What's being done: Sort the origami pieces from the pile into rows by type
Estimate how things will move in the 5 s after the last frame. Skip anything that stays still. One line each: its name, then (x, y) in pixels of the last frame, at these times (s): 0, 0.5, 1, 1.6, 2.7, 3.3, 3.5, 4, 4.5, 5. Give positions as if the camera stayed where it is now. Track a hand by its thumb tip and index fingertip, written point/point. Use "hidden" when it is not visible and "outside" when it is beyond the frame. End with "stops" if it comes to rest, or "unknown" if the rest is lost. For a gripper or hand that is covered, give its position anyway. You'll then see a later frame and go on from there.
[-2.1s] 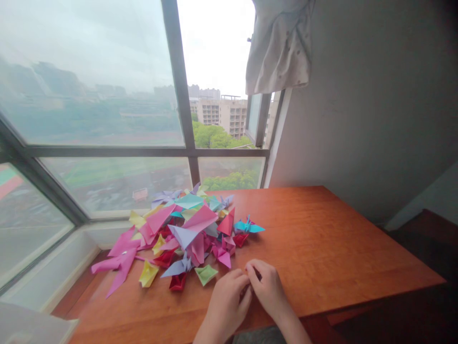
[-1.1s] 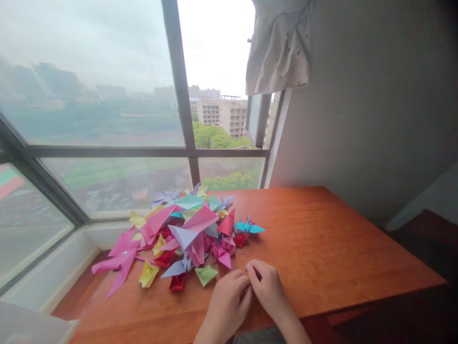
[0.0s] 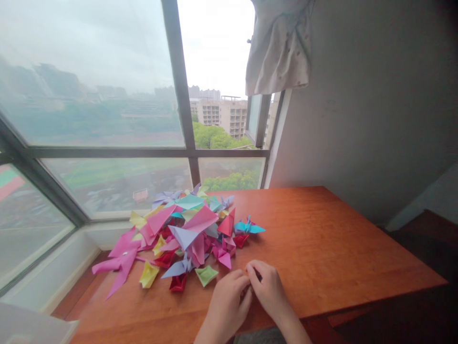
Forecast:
pink paper airplane: (202, 219) (202, 219) (202, 219) (202, 219) (202, 219) (202, 219) (201, 219) (228, 224) (269, 267) (263, 271)
left hand: (247, 290)/(251, 299) (247, 290)/(251, 298) (247, 289)/(251, 297) (247, 290)/(251, 298) (247, 290)/(250, 299) (247, 288)/(252, 298) (248, 288)/(253, 297) (250, 286)/(256, 290) (239, 276)/(237, 267) (245, 277)/(248, 280)
right hand: (249, 266)/(247, 278) (249, 266)/(247, 277) (249, 266)/(247, 277) (250, 266)/(247, 278) (249, 267)/(247, 278) (223, 219)/(222, 216) (207, 210)/(210, 201) (244, 216)/(241, 216) (292, 259)/(290, 263) (270, 274)/(266, 271)

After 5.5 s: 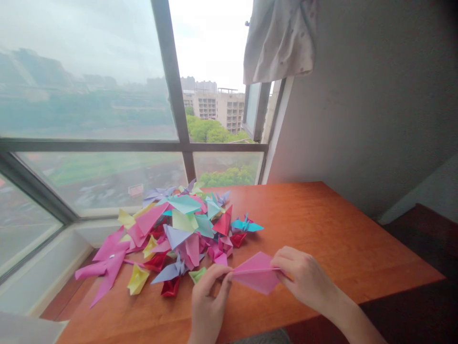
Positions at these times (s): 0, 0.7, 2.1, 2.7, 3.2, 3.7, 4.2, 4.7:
pink paper airplane: (258, 272) (264, 190) (259, 192) stops
light green paper airplane: (184, 222) (184, 222) (184, 222) (178, 222) (216, 224) (250, 247) (279, 195) (275, 191)
left hand: (232, 275)/(234, 277) (239, 287)/(247, 281) (237, 287)/(248, 286) (237, 290)/(249, 288) (223, 271)/(223, 256) (224, 253)/(225, 247) (219, 239)/(220, 227) (230, 253)/(235, 237)
right hand: (276, 269)/(274, 276) (268, 196)/(268, 195) (201, 229)/(199, 228) (189, 221)/(190, 218) (241, 220)/(238, 221) (275, 242)/(271, 243) (290, 204)/(290, 206) (280, 198)/(280, 199)

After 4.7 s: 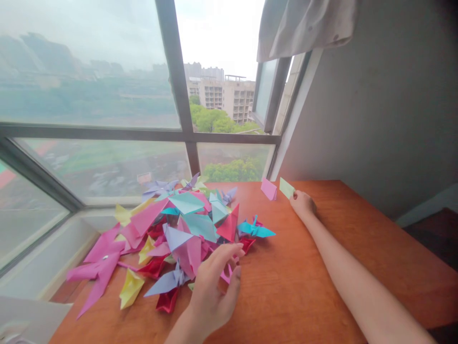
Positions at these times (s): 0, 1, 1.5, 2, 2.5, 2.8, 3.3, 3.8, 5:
lavender paper airplane: (176, 237) (176, 237) (176, 237) (161, 232) (240, 240) (240, 248) (254, 257) (305, 195) (305, 190)
left hand: (237, 270)/(244, 251) (220, 259)/(226, 246) (171, 251)/(169, 236) (152, 252)/(154, 247) (230, 285)/(238, 272) (218, 276)/(208, 248) (223, 268)/(229, 265) (237, 260)/(245, 256) (239, 278)/(253, 271)
right hand: (292, 198)/(292, 198) (286, 213)/(285, 211) (279, 229)/(276, 226) (271, 237)/(266, 233) (244, 254)/(242, 241) (265, 255)/(256, 255) (282, 256)/(273, 259) (317, 205)/(316, 206) (301, 205)/(304, 199)

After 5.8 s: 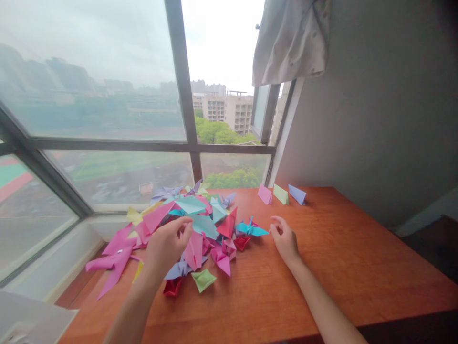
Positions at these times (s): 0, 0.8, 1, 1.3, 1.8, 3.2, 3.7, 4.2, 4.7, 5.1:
pink paper airplane: (194, 248) (188, 237) (194, 233) (227, 237) (245, 246) (315, 194) (311, 194) stops
left hand: (191, 226)/(192, 223) (182, 231)/(180, 241) (184, 233)/(185, 235) (213, 243)/(220, 237) (220, 242)/(224, 238) (233, 251)/(242, 246) (229, 247)/(236, 247) (220, 239)/(224, 238) (187, 220)/(190, 213) (184, 211)/(189, 213)
right hand: (272, 225)/(270, 219) (271, 224)/(270, 219) (266, 227)/(263, 223) (245, 267)/(241, 247) (266, 248)/(262, 250) (318, 201)/(319, 201) (318, 196)/(321, 195) (281, 205)/(282, 201) (274, 219)/(273, 216) (273, 220)/(272, 216)

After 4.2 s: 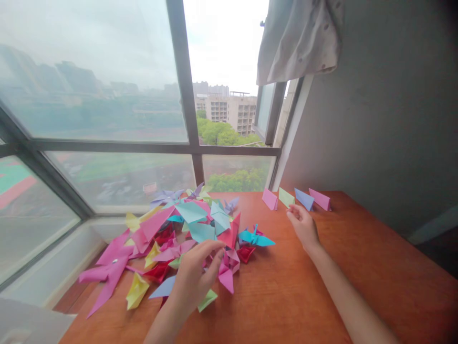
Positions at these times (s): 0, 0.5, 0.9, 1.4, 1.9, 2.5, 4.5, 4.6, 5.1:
light blue paper airplane: (190, 211) (190, 211) (196, 212) (233, 222) (253, 248) (256, 240) (334, 198) stops
left hand: (222, 253)/(226, 251) (186, 228)/(190, 221) (184, 218)/(190, 220) (222, 224)/(226, 224) (249, 249)/(252, 248) (236, 236)/(239, 231) (240, 243)/(247, 242) (234, 241)/(242, 238) (179, 230)/(182, 229)
right hand: (288, 211)/(289, 207) (280, 227)/(280, 223) (279, 228)/(278, 224) (280, 227)/(278, 222) (260, 252)/(256, 244) (273, 239)/(270, 244) (320, 203)/(321, 203) (308, 207)/(309, 206) (291, 227)/(292, 223)

